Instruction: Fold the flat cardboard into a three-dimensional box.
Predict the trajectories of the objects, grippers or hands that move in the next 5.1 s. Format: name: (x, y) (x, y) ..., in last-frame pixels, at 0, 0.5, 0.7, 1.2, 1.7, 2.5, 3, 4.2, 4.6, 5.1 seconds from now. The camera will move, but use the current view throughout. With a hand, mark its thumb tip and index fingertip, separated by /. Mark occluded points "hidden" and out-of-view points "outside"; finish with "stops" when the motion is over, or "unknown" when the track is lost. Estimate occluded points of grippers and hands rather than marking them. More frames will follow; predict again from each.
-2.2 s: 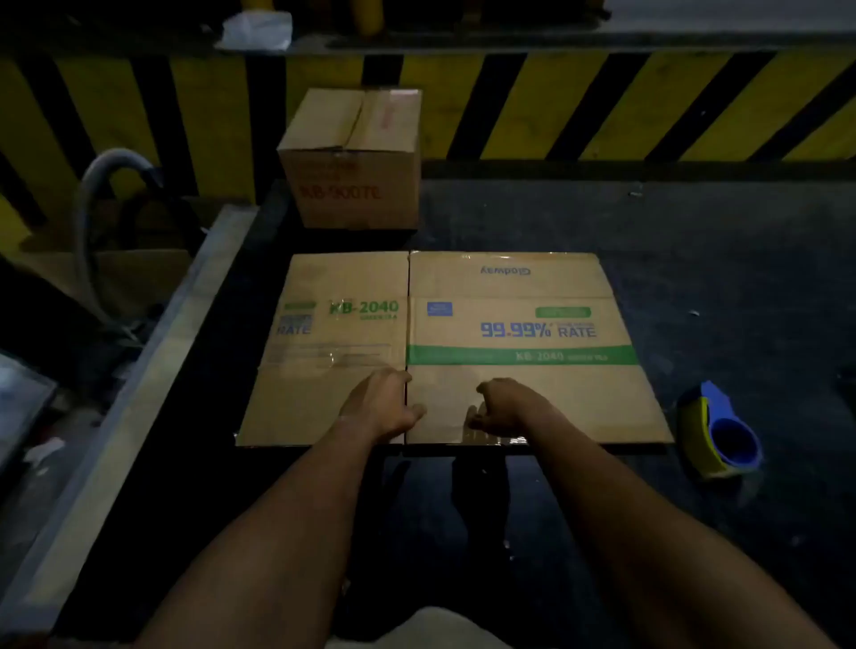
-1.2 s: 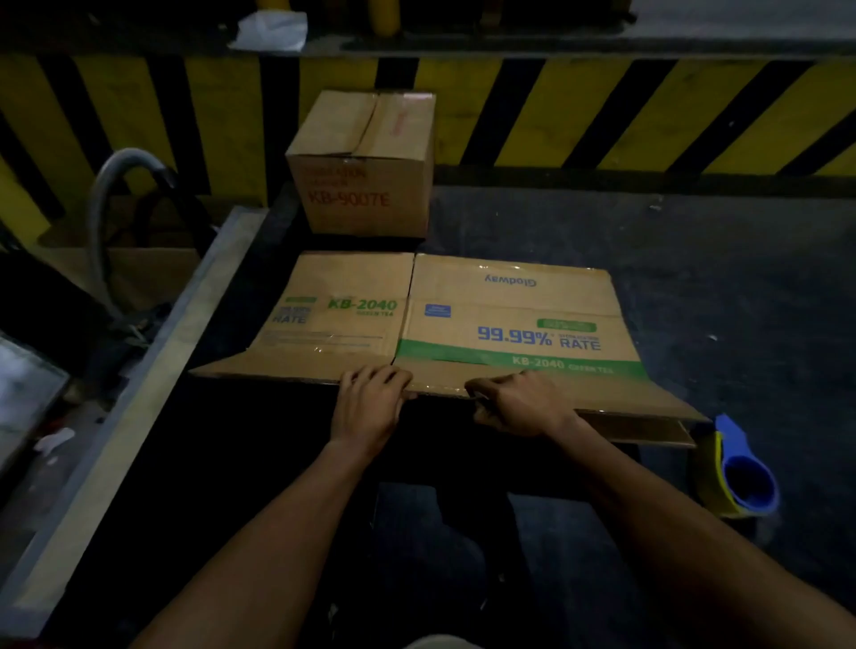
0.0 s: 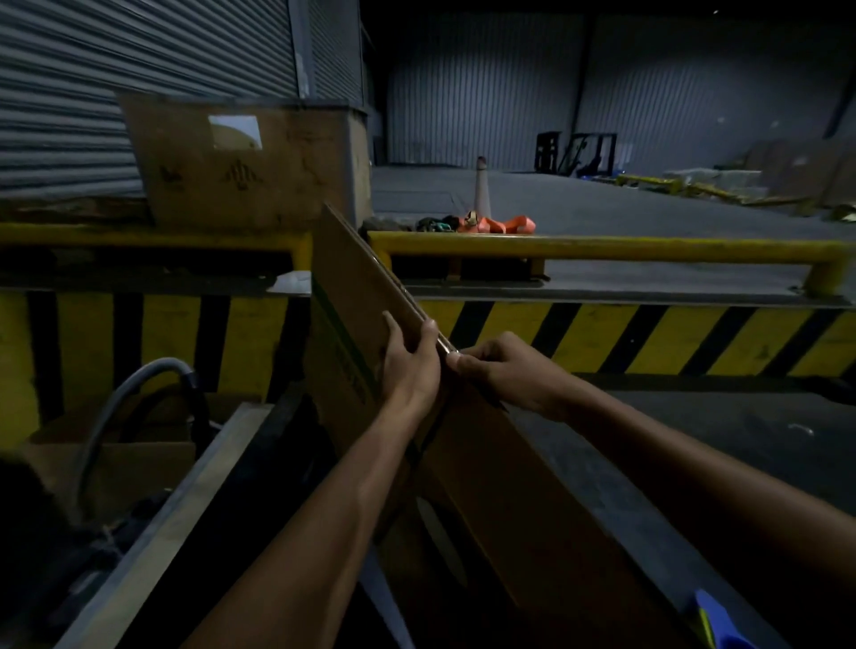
large cardboard box with green stripe: (448, 455) (454, 506) (468, 508) (460, 504) (460, 497) (464, 479) (473, 522) (462, 515) (441, 507) (443, 509)
left hand: (427, 318)/(385, 307) (424, 373)/(400, 362) (439, 374)/(405, 361) (425, 377)/(399, 362) (417, 384)/(381, 359) (390, 380)/(387, 353) (349, 422)/(341, 392) (327, 418)/(320, 369) (318, 433)/(329, 375) (315, 432)/(317, 365)
right hand: (453, 354)/(448, 379) (447, 400)/(431, 423) (464, 398)/(442, 412) (456, 405)/(437, 404) (458, 395)/(443, 398) (491, 375)/(483, 351) (533, 396)/(525, 386) (521, 418)/(517, 355) (525, 392)/(518, 350) (532, 409)/(535, 356)

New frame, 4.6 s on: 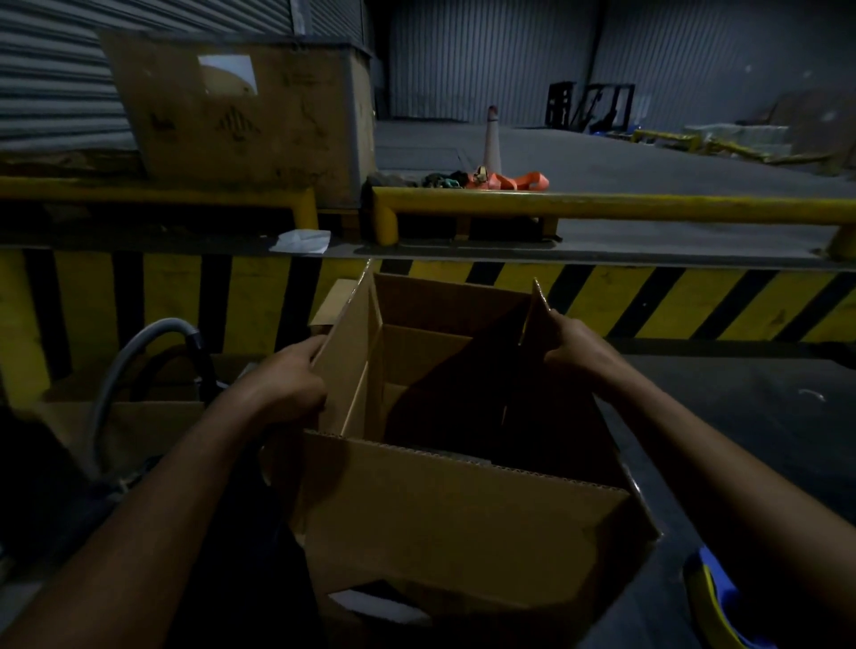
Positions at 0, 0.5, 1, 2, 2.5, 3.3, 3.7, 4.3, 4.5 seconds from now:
large cardboard box with green stripe: (455, 468) (456, 470) (455, 473) (460, 492) (446, 501) (435, 491) (440, 475) (434, 459) (441, 459)
left hand: (327, 394)/(337, 334) (324, 392)/(325, 324) (330, 402)/(330, 327) (351, 392)/(359, 323) (348, 395)/(361, 327) (346, 382)/(357, 320) (350, 384)/(352, 313) (356, 385)/(349, 315) (363, 384)/(357, 318)
right hand: (544, 353)/(536, 310) (550, 371)/(553, 316) (559, 372)/(551, 317) (578, 387)/(569, 329) (438, 509)/(470, 429) (421, 508)/(445, 459) (434, 326)/(456, 294) (430, 389)/(441, 367) (427, 375)/(441, 381)

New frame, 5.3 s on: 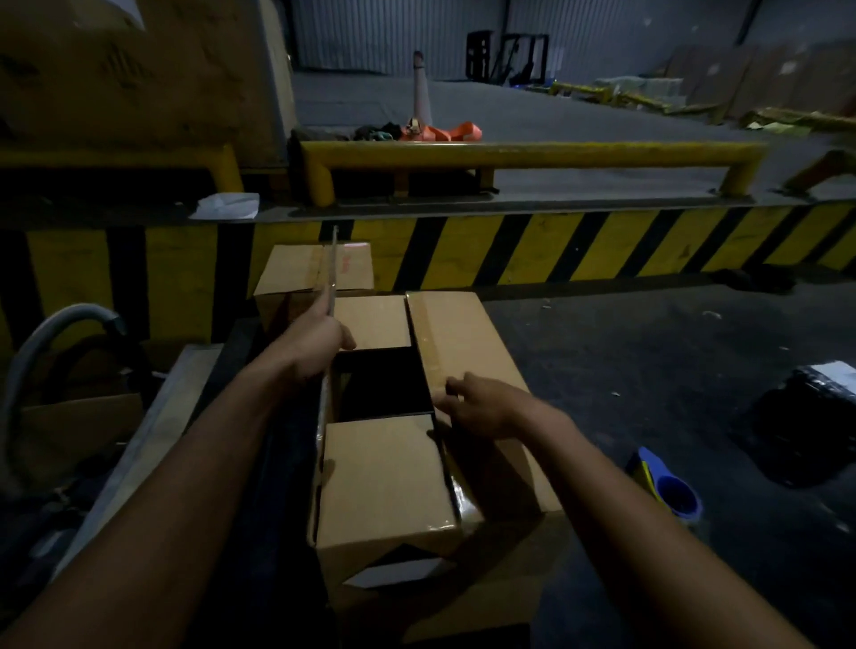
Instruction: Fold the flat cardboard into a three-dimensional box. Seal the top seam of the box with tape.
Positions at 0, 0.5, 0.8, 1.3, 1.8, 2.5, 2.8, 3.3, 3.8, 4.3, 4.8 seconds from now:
large cardboard box with green stripe: (428, 448) (433, 437) (434, 425) (441, 422) (415, 409) (432, 440) (439, 439) (410, 441) (476, 429) (512, 422) (447, 433)
blue and yellow tape dispenser: (665, 488) (665, 488) (665, 488) (665, 488) (665, 488) (665, 488) (665, 488) (665, 488) (670, 477) (659, 472) (635, 354)
left hand: (354, 336)/(344, 272) (403, 363)/(390, 335) (406, 325)/(386, 303) (416, 318)/(386, 291) (323, 320)/(263, 308) (289, 399)/(247, 410) (290, 397)/(252, 385) (543, 398)/(524, 363) (561, 401)/(536, 366) (561, 398)/(537, 366) (533, 400)/(516, 367)
right hand: (436, 397)/(440, 391) (403, 449)/(451, 402) (433, 451)/(499, 409) (449, 506)/(604, 466) (537, 413)/(547, 377) (540, 368)/(546, 339) (544, 367)/(554, 345) (556, 372)/(560, 351) (647, 482)/(654, 476) (664, 508)/(660, 498) (664, 352)/(662, 362)

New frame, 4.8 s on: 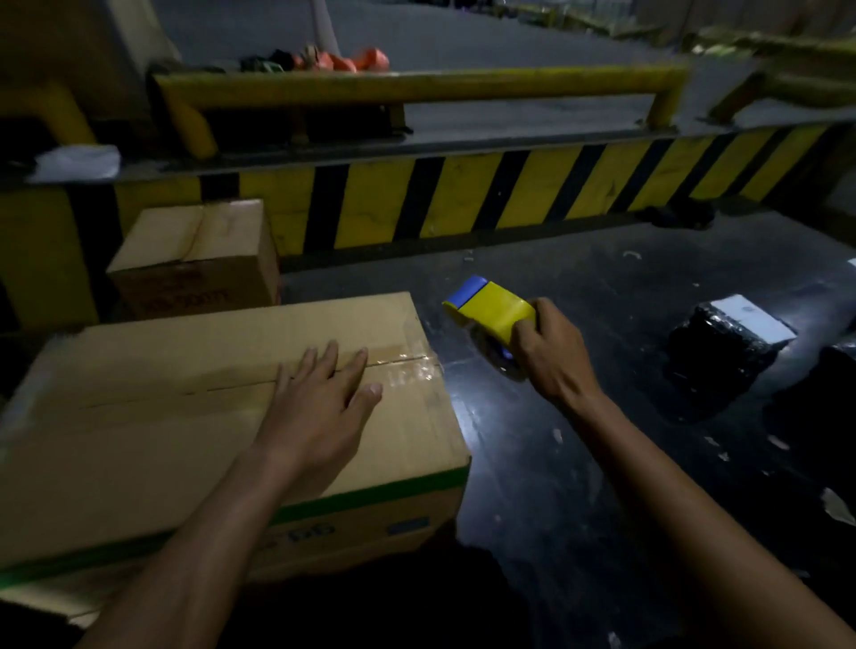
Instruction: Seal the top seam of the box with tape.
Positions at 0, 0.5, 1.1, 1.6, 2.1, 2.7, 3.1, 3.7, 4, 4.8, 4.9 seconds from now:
large cardboard box with green stripe: (234, 442) (235, 463) (211, 453) (183, 445) (168, 436) stops
blue and yellow tape dispenser: (492, 318) (298, 322) (154, 352) (135, 357) (117, 354) (110, 343) (109, 334) (131, 320) (121, 330) (121, 349) (118, 350)
left hand: (373, 382)/(365, 344) (187, 399)/(184, 364) (62, 403)/(59, 371) (22, 379)/(29, 356) (23, 344)/(51, 351) (24, 355)/(40, 345) (44, 367)/(53, 352) (50, 364)/(72, 355) (44, 363)/(74, 350) (45, 363)/(71, 363) (39, 364)/(56, 365)
right hand: (517, 315)/(521, 325) (268, 324)/(289, 280) (118, 352)/(121, 309) (72, 364)/(91, 311) (59, 366)/(68, 310) (47, 359)/(60, 295) (55, 351)/(44, 283) (70, 333)/(69, 266) (58, 342)/(54, 277) (39, 364)/(68, 297) (36, 367)/(62, 299)

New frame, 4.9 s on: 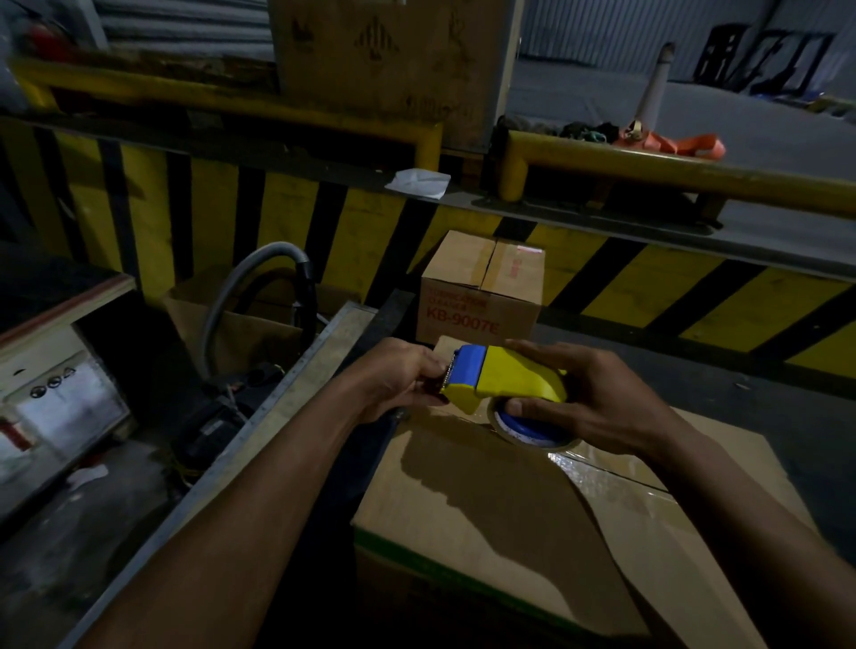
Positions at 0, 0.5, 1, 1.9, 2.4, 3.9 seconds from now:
large cardboard box with green stripe: (568, 508) (568, 508) (568, 508) (568, 508) (568, 508) (588, 524)
blue and yellow tape dispenser: (510, 387) (522, 392) (505, 411) (512, 421) stops
left hand: (439, 366)/(449, 372) (430, 364)/(422, 379) (412, 367)/(408, 379) (403, 369)/(402, 382) (400, 384)/(397, 399) (438, 413)/(442, 377)
right hand: (519, 405)/(507, 333) (522, 410)/(513, 338) (502, 417)/(490, 358) (503, 425)/(491, 367) (499, 426)/(486, 369) (500, 422)/(480, 367)

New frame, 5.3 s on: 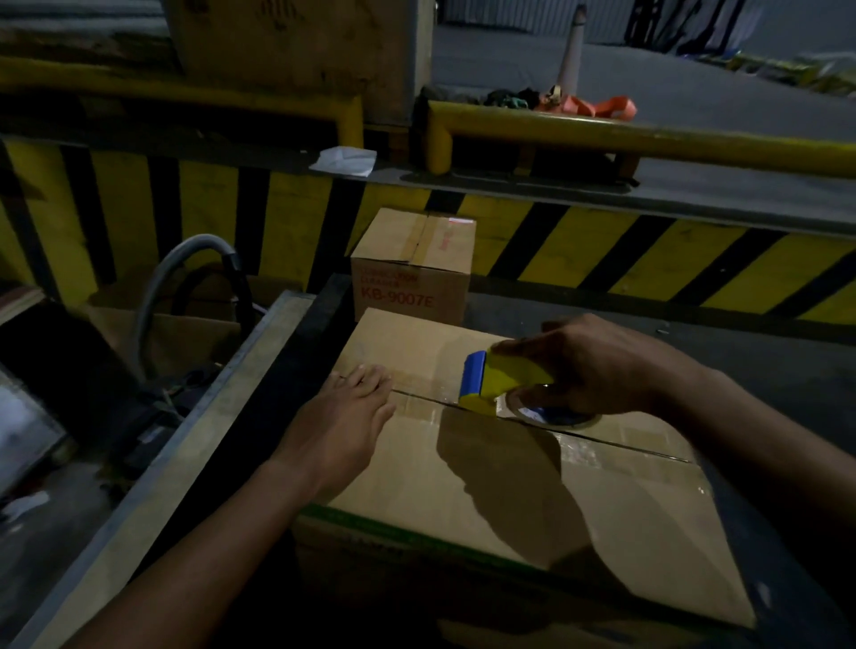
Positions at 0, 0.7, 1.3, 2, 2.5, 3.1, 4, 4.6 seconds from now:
blue and yellow tape dispenser: (519, 384) (516, 406) (549, 418) (594, 431) (630, 433) (640, 440) (692, 444) (706, 447)
left hand: (389, 400)/(391, 370) (436, 411)/(434, 373) (467, 414)/(467, 374) (479, 419)/(474, 378) (514, 425)/(508, 386) (553, 425)/(546, 386) (555, 425)/(548, 384) (602, 451)/(585, 404)
right hand: (510, 392)/(489, 335) (507, 402)/(487, 350) (537, 404)/(518, 355) (587, 413)/(562, 368) (625, 414)/(597, 366) (635, 422)/(605, 374) (701, 437)/(665, 386) (708, 436)/(666, 387)

